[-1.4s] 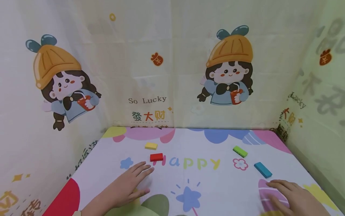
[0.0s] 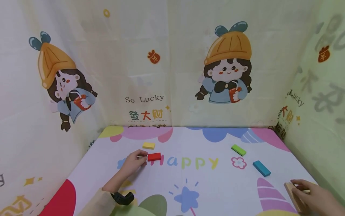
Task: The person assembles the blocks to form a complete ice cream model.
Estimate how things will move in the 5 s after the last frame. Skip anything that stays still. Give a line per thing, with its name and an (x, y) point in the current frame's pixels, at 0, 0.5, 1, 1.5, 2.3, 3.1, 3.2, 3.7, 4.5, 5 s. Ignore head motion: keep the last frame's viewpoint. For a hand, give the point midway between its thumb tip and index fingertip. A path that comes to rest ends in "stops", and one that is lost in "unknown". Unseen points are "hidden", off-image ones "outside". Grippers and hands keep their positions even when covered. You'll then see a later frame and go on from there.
long plain wooden block: (295, 198) (274, 196) (255, 196) (241, 196) (221, 200) (212, 199) (212, 199) (208, 199) (203, 197) (200, 193)
red block: (154, 157) (154, 157) (154, 157) (154, 157) (154, 157) (157, 157) (158, 157) (162, 157) (177, 157) (184, 159)
left hand: (146, 158) (146, 159) (146, 158) (146, 158) (146, 158) (150, 157) (151, 157) (156, 157) (172, 157) (179, 159)
right hand: (293, 191) (276, 194) (258, 194) (243, 194) (224, 198) (215, 198) (215, 198) (212, 198) (207, 196) (204, 193)

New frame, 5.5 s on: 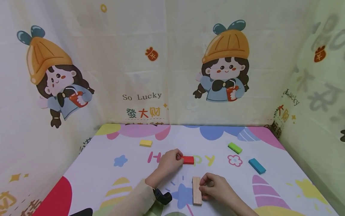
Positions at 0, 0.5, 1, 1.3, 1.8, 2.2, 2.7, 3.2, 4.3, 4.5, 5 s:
red block: (188, 160) (192, 164) (195, 169) (196, 172) stops
left hand: (183, 160) (187, 165) (190, 170) (191, 173) (192, 175) (190, 173) (181, 168) (169, 163) (147, 146) (144, 143) (141, 141)

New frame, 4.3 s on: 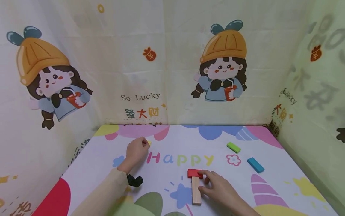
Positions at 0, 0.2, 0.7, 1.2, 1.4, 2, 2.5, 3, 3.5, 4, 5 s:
yellow block: (148, 143) (148, 143) (146, 143) (146, 143) (147, 143) (152, 145) (163, 147) (174, 150) (185, 154) (191, 156) (194, 161)
left hand: (146, 146) (143, 143) (139, 142) (139, 142) (139, 143) (145, 145) (157, 147) (168, 150) (180, 153) (186, 155) (189, 160)

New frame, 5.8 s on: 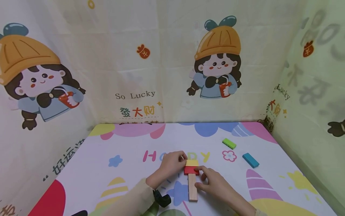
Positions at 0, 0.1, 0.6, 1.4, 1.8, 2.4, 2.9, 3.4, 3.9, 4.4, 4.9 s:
blue block: (251, 160) (251, 160) (251, 160) (251, 160) (250, 160) (247, 160) (237, 158) (226, 156) (218, 154) (211, 152) (202, 151)
left hand: (186, 163) (186, 163) (192, 174) (194, 189) (194, 191) stops
right hand: (195, 181) (195, 181) (204, 180) (255, 162) (260, 161) (255, 162) (244, 160) (233, 158) (225, 156) (216, 153) (207, 152)

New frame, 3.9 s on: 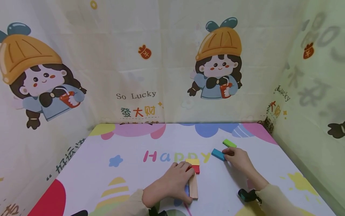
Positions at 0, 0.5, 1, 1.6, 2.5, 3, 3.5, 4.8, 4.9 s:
blue block: (218, 154) (211, 152) (202, 152) (193, 154) stops
green block: (230, 143) (230, 143) (230, 143) (230, 143) (230, 143) (230, 143) (230, 143) (220, 143) (218, 143)
right hand: (225, 156) (216, 153) (207, 152) (198, 154) (198, 154) (206, 152) (224, 144) (223, 144) (221, 144)

